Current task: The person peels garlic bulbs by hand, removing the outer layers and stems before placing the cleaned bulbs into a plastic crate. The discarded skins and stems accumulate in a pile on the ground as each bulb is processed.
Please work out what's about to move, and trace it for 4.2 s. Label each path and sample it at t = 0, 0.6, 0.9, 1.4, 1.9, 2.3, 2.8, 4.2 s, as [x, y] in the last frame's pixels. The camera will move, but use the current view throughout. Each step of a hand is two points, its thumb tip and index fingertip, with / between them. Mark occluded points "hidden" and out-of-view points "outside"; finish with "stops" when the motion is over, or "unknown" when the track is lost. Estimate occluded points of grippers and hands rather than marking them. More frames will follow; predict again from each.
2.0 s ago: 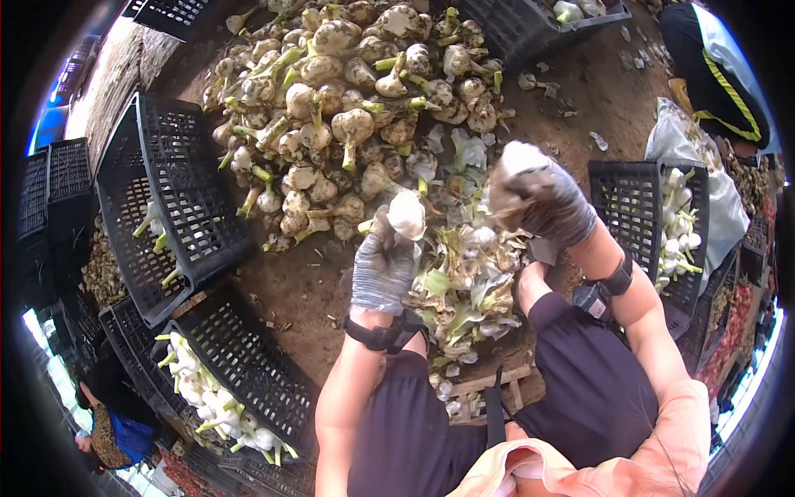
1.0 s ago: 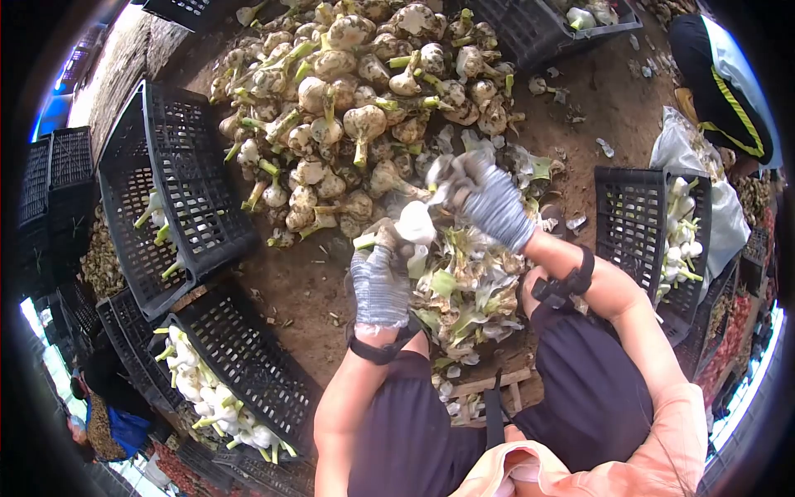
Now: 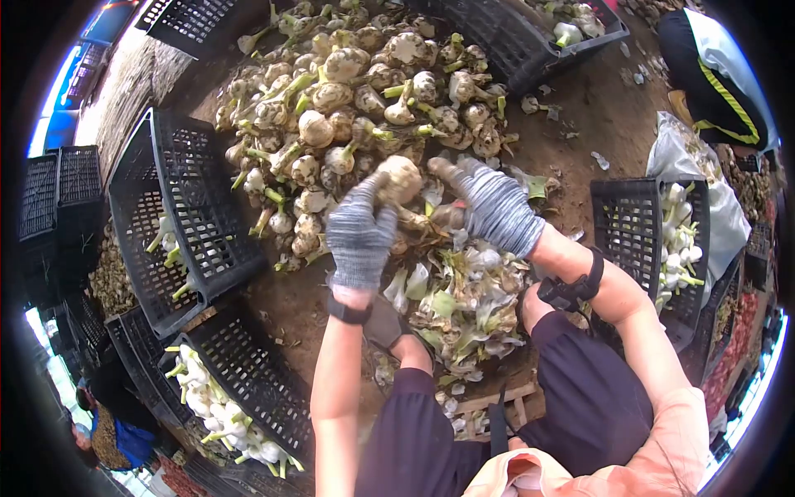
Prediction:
large garlic bulb with green stem: [397, 180] [435, 231] [438, 240] [433, 241] [438, 240] [432, 248] [436, 246] [451, 258]
left hand: [393, 194]/[385, 178] [460, 265]/[413, 212] [456, 263]/[417, 218] [428, 252]/[423, 218] [445, 258]/[423, 218] [400, 224]/[455, 241] [426, 232]/[425, 218] [438, 267]/[440, 218]
right hand: [445, 211]/[437, 171] [454, 213]/[446, 205] [451, 227]/[445, 217] [466, 231]/[453, 210] [459, 230]/[453, 223] [475, 239]/[457, 219] [466, 247]/[454, 241] [496, 189]/[483, 193]

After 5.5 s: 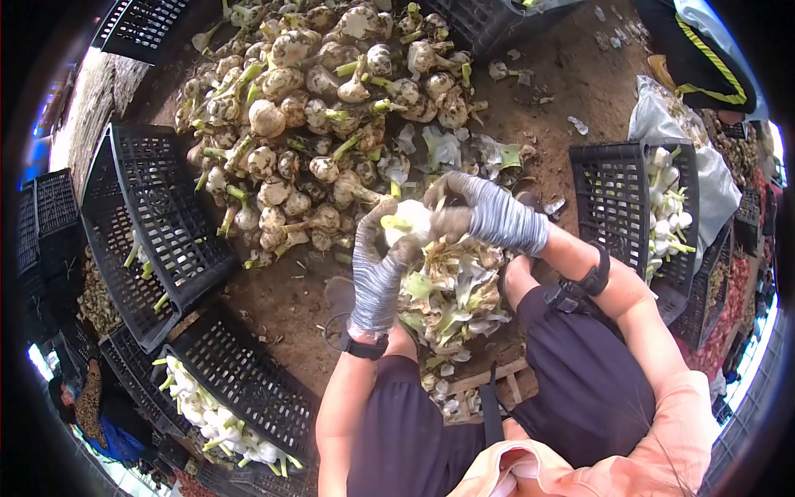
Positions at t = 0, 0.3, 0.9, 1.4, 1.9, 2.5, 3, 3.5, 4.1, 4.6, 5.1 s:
large garlic bulb with green stem: [410, 224] [408, 241] [406, 228] [409, 226] [412, 225] [415, 226] [394, 230] [207, 268] hidden hidden hidden
garlic bulb with long thick stem: [348, 185] [348, 185] [348, 185] [348, 185] [348, 185] [348, 185] [348, 185] [348, 185] [348, 185] [346, 189] [411, 214]
left hand: [417, 236]/[395, 206] [409, 250]/[394, 216] [379, 228]/[386, 205] [390, 228]/[389, 209] [395, 228]/[388, 210] [399, 228]/[392, 209] [360, 232]/[377, 207] [200, 293]/[217, 236] [401, 243]/[396, 228] [353, 212]/[359, 174] [425, 226]/[398, 184]
right hand: [435, 218]/[429, 204] [448, 204]/[436, 187] [474, 198]/[453, 191] [424, 222]/[421, 204] [425, 214]/[428, 209] [433, 210]/[429, 206] [461, 231]/[453, 222] [429, 222]/[426, 212] [402, 222]/[413, 259] [427, 204]/[422, 240] [417, 213]/[408, 193]

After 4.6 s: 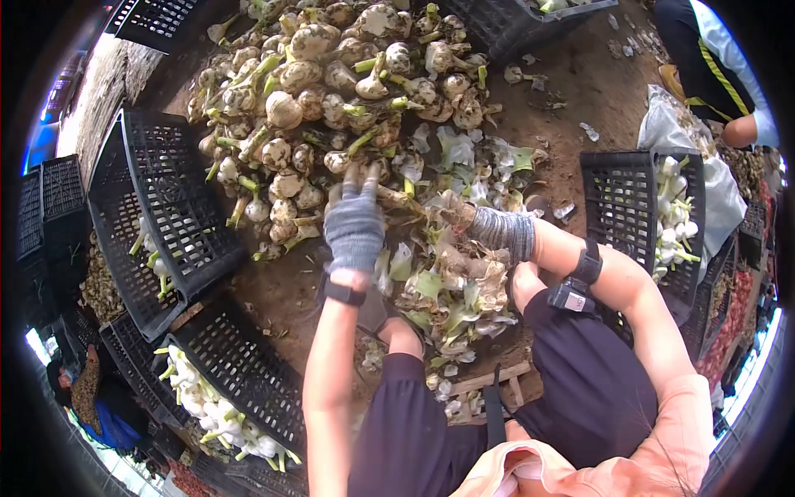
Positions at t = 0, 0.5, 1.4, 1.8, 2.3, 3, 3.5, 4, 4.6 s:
garlic bulb with long thick stem: [361, 184] [427, 211] [426, 217] [412, 228] [430, 221] [409, 187] [428, 240] [395, 207] [131, 273]
left hand: [367, 207]/[374, 169] [439, 224]/[415, 181] [451, 242]/[410, 193] [383, 202]/[422, 212] [424, 215]/[427, 199] [401, 199]/[395, 183] [406, 246]/[412, 210] [368, 217]/[386, 200] [170, 314]/[176, 260]
right hand: [443, 202]/[435, 238] [433, 210]/[424, 190] [449, 205]/[435, 196] [452, 226]/[440, 202] [460, 215]/[450, 203] [447, 221]/[435, 195] [475, 236]/[459, 190] [428, 228]/[430, 202] [464, 241]/[455, 234]

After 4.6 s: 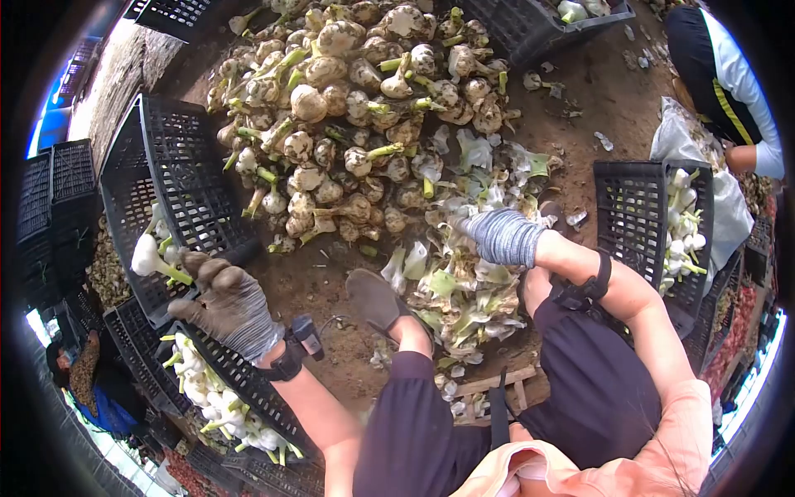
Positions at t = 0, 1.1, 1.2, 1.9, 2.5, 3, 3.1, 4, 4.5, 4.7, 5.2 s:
garlic bulb with long thin stem: hidden [438, 216] [440, 216] [439, 221] [426, 215] [416, 217] [419, 219] [428, 222] [419, 193] [428, 204] [437, 233]
left hand: [185, 299]/[194, 245] [463, 241]/[424, 190] [463, 240]/[424, 192] [422, 225]/[435, 205] [408, 213]/[413, 194] [406, 210]/[409, 195] [398, 204]/[418, 204] [398, 199]/[431, 206] [408, 208]/[404, 191] [409, 210]/[410, 199] [407, 222]/[423, 213]
right hand: [481, 242]/[472, 235] [457, 192]/[445, 195] [456, 203]/[446, 196] [467, 210]/[456, 202] [450, 212]/[438, 204] [447, 226]/[443, 213] [447, 232]/[446, 216] [473, 234]/[464, 220] [458, 231]/[439, 212] [467, 204]/[451, 200] [487, 212]/[462, 214]

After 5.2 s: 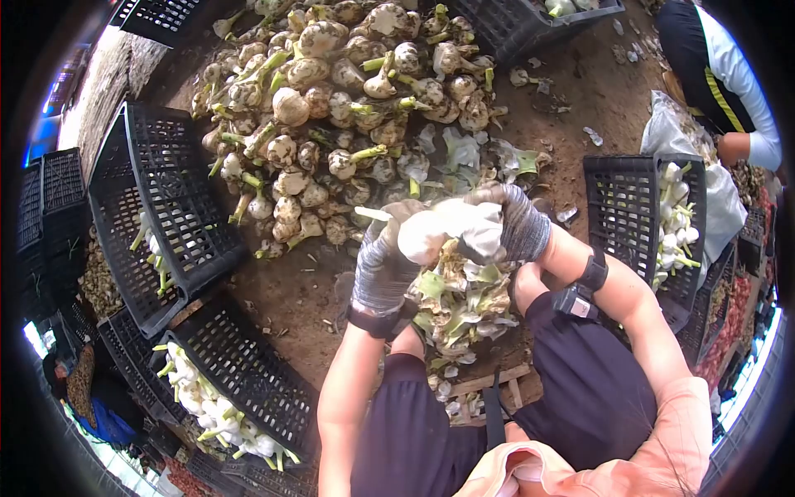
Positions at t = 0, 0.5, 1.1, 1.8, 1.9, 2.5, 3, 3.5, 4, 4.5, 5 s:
garlic bulb with long thin stem: [422, 236] [406, 218] [404, 209] [413, 220] [407, 224] [174, 261] hidden hidden hidden hidden hidden
small garlic bulb with green stem: hidden hidden hidden hidden hidden [346, 228] [359, 222] [392, 230] [420, 227] [419, 226] [409, 211]
left hand: [391, 226]/[407, 216] [383, 224]/[403, 207] [387, 217]/[397, 205] [390, 225]/[401, 217] [384, 227]/[394, 219] [181, 292]/[188, 256] [383, 245]/[374, 213] [416, 244]/[383, 213] [446, 249]/[411, 206] [424, 240]/[410, 205] [419, 223]/[396, 195]
right hand: [473, 212]/[448, 215] [435, 236]/[438, 184] [497, 196]/[461, 176] [452, 181]/[433, 182] [435, 192]/[422, 178] [426, 239]/[408, 213] [461, 277]/[437, 263] [438, 235]/[430, 211] [439, 213]/[432, 206] [448, 217]/[432, 208] [432, 215]/[424, 202]

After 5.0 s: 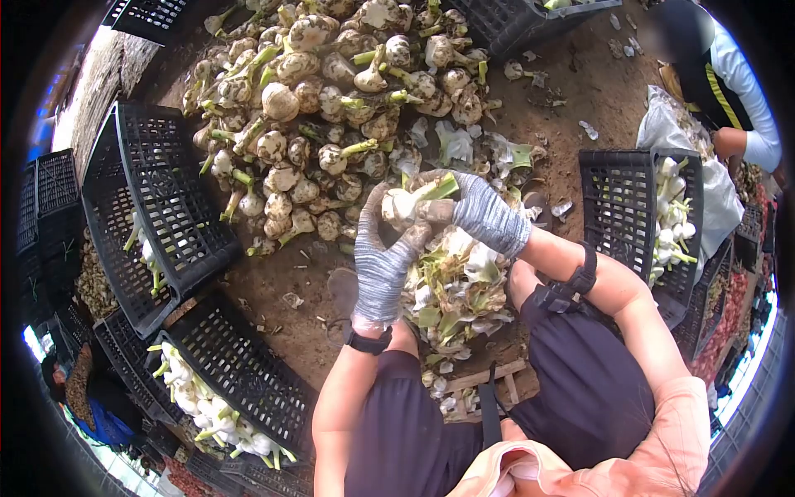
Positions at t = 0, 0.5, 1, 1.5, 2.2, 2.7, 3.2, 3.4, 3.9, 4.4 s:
small garlic bulb with green stem: [400, 206] [401, 206] [411, 218] [376, 214] [391, 210] [404, 217] [402, 221] [396, 227] [113, 308] hidden
garlic bulb with short green stem: [405, 159] [405, 159] [405, 159] [405, 159] [405, 159] [405, 159] [405, 159] [405, 159] [405, 159] [407, 186]
left hand: [410, 218]/[387, 190] [352, 193]/[365, 189] [390, 215]/[386, 202] [350, 219]/[369, 200] [363, 214]/[376, 209] [379, 214]/[386, 219] [377, 216]/[380, 223] [364, 220]/[371, 225] [134, 345]/[154, 332] [415, 251]/[377, 205]
right hand: [423, 210]/[416, 196] [429, 219]/[420, 199] [437, 215]/[424, 199] [461, 287]/[453, 270] [458, 200]/[434, 193] [413, 213]/[416, 199] [416, 222]/[416, 200] [432, 211]/[433, 197] [441, 209]/[428, 190] [427, 165]/[419, 157]

